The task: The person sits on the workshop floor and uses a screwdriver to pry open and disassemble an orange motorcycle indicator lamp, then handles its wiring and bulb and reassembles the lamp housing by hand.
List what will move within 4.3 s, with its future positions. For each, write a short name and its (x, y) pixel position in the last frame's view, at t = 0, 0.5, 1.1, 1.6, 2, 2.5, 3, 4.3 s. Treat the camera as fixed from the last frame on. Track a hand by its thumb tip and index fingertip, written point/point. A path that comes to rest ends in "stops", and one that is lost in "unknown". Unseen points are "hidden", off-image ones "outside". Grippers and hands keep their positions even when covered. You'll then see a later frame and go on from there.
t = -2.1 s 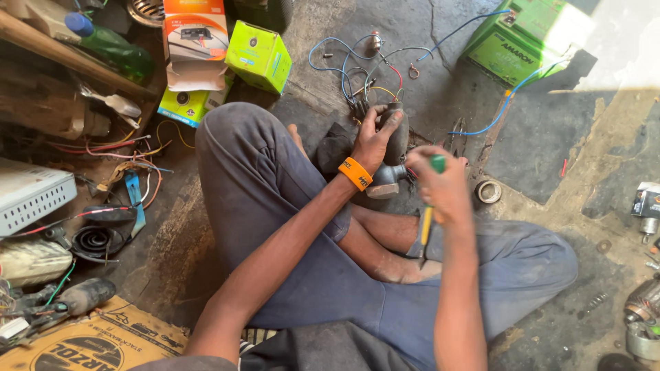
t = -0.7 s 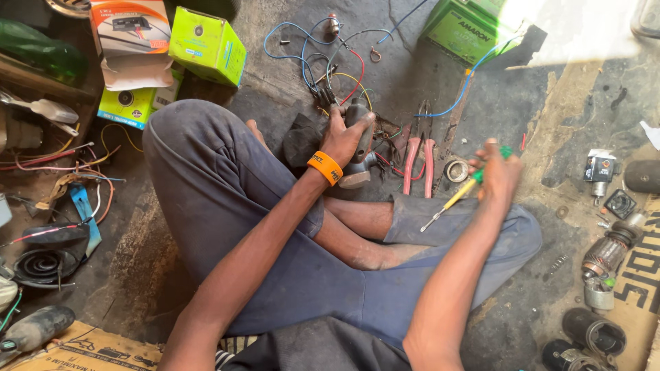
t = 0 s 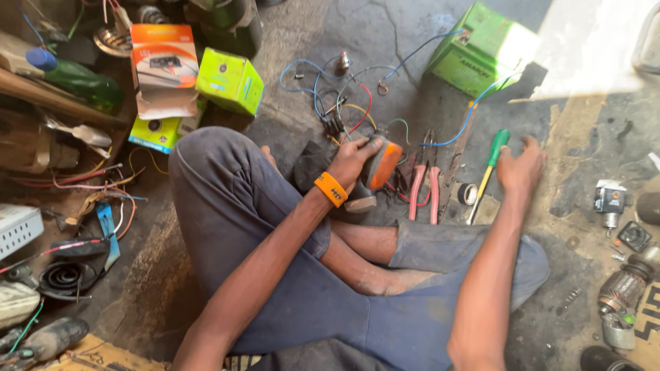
green-handled screwdriver with yellow shaft: (488, 175) (488, 175) (488, 175) (488, 175) (464, 165) (513, 151) (453, 193) (400, 249)
orange and black indicator lamp: (381, 163) (384, 170) (382, 156) (378, 152) (361, 150) (369, 154) (361, 163) (359, 206)
left hand: (383, 136)/(392, 138) (388, 166)/(393, 151) (382, 148)/(384, 131) (376, 137)/(376, 126) (354, 121)/(389, 138) (356, 126)/(391, 135) (353, 141)/(355, 133) (377, 197)/(372, 189)
right hand: (503, 136)/(527, 122) (383, 180)/(393, 154) (434, 161)/(432, 148) (455, 151)/(460, 140) (465, 145)/(487, 133) (544, 136)/(579, 126) (494, 202)/(564, 204) (430, 277)/(420, 246)

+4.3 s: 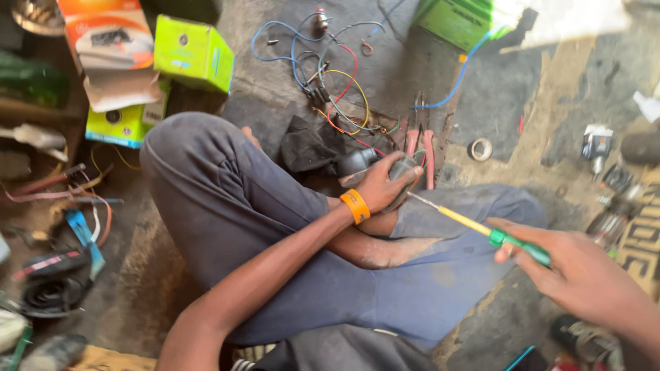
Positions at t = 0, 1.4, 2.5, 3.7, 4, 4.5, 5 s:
green-handled screwdriver with yellow shaft: (477, 227) (507, 268) (494, 222) (534, 97) (504, 83) (493, 101) (526, 126)
orange and black indicator lamp: (401, 181) (410, 185) (416, 199) (444, 149) (435, 128) (421, 145) hidden
left hand: (422, 171)/(412, 162) (428, 180)/(425, 175) (423, 169)/(435, 175) (456, 124)/(439, 133) (435, 90)/(439, 101) (428, 98)/(434, 109) (412, 148)/(402, 148)
right hand: (502, 249)/(481, 218) (477, 288)/(460, 266) (473, 252)/(455, 237) (447, 152)/(452, 129) (444, 139)/(443, 130) (440, 151)/(433, 150) (483, 161)/(488, 138)

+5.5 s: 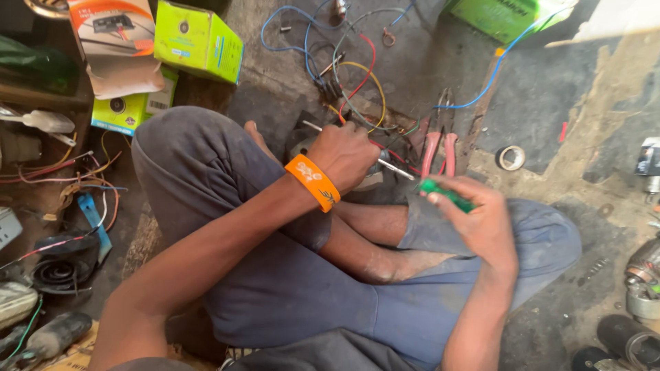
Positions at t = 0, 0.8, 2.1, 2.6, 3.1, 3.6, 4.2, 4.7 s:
green-handled screwdriver with yellow shaft: (400, 172) (405, 157) (491, 135) (406, 154) (392, 189) (416, 281) (415, 272) (415, 278)
orange and black indicator lamp: hidden hidden (394, 176) (356, 129) (358, 142) (380, 195) (378, 189) (372, 195)
left hand: (365, 158)/(359, 158) (387, 153)/(382, 150) (400, 143)/(404, 137) (375, 101)/(356, 85) (372, 114)/(362, 109) (393, 175)/(396, 178) (398, 175)/(400, 179) (390, 195)/(388, 192)
right hand: (430, 198)/(428, 180) (426, 170)/(417, 164) (491, 172)/(486, 157) (409, 177)/(414, 152) (397, 222)/(400, 195) (427, 320)/(430, 287) (427, 301)/(423, 271) (430, 301)/(419, 273)

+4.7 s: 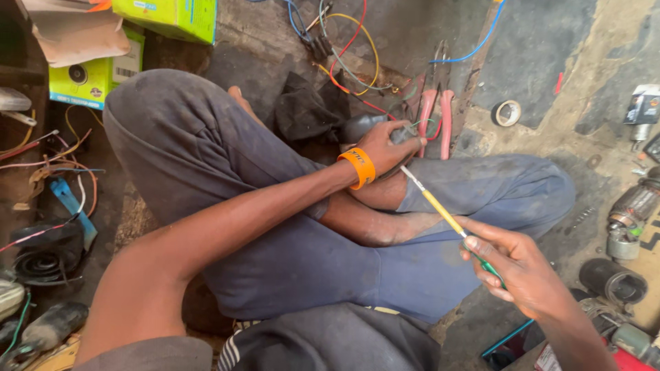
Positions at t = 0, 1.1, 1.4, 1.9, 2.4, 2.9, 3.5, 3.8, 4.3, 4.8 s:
green-handled screwdriver with yellow shaft: (454, 225) (440, 214) (442, 206) (430, 210) (460, 219) (444, 113) (468, 90) (465, 101) (436, 153) (417, 161)
orange and black indicator lamp: (399, 147) (385, 151) (383, 147) (383, 157) (400, 146) (408, 118) (432, 100) (402, 73) (400, 61) (389, 57)
left hand: (421, 145)/(413, 144) (401, 143)/(395, 140) (401, 135)/(396, 143) (400, 145)/(401, 149) (407, 111)/(411, 124) (419, 84)/(412, 88) (442, 92)/(432, 77) (398, 47)/(396, 48) (393, 38)/(384, 36) (403, 36)/(377, 21)
right hand: (472, 244)/(455, 220) (448, 241)/(439, 217) (458, 232)/(451, 215) (456, 246)/(448, 213) (466, 247)/(457, 220) (414, 134)/(424, 121) (442, 111)/(449, 92) (462, 132)/(457, 102) (435, 186)/(444, 162) (419, 188)/(417, 162)

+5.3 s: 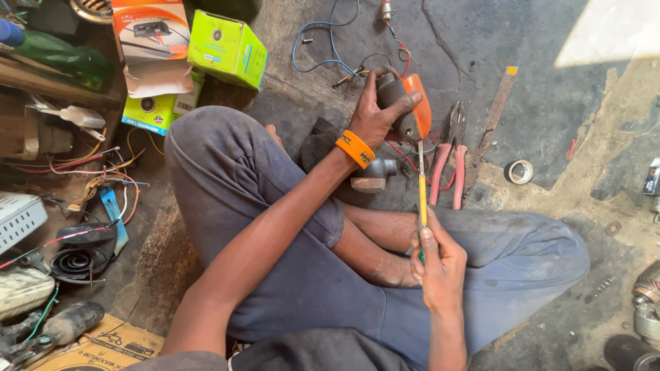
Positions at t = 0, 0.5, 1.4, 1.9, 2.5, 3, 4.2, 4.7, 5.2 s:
green-handled screwdriver with yellow shaft: (423, 206) (433, 212) (425, 210) (440, 193) (432, 194) (426, 204) (426, 233) (450, 127) (432, 118)
orange and black indicator lamp: (405, 105) (419, 109) (414, 108) (419, 114) (418, 119) (402, 122) (409, 146) (414, 147) (419, 149)
left hand: (416, 98)/(397, 77) (425, 100)/(413, 81) (427, 102)/(414, 74) (422, 104)/(425, 80) (420, 117)/(428, 98) (414, 118)/(408, 111) (420, 138)/(418, 135) (416, 120)/(412, 117) (425, 117)/(418, 150)
right hand: (424, 232)/(424, 206) (444, 237)/(428, 213) (425, 232)/(425, 209) (435, 220)/(444, 195) (435, 224)/(438, 198) (428, 230)/(424, 204) (440, 247)/(425, 223) (448, 156)/(462, 135) (418, 175)/(429, 131)

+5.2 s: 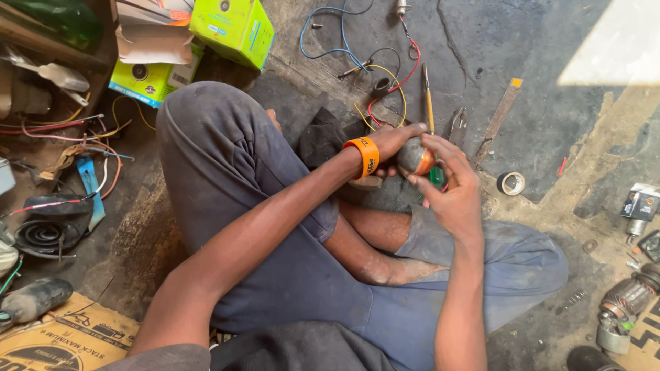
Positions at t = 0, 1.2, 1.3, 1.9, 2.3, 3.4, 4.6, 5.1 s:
green-handled screwdriver with yellow shaft: (431, 126) (431, 126) (431, 126) (445, 143) (445, 212) (422, 210) (410, 222) (409, 226)
orange and black indicator lamp: (416, 156) (436, 154) (424, 137) (397, 110) (395, 118) (390, 117) (381, 119) (387, 124)
left hand: (424, 124)/(413, 156) (436, 155)/(423, 131) (429, 134)/(417, 118) (398, 104)/(403, 100) (395, 100)/(406, 106) (411, 114)/(407, 109) (393, 101)/(396, 102) (402, 120)/(401, 103)
right hand: (413, 181)/(429, 139) (454, 149)/(449, 142) (448, 156)/(459, 135) (442, 166)/(450, 155) (453, 250)/(465, 222) (436, 242)/(442, 218) (418, 253)/(425, 222) (419, 253)/(415, 220)

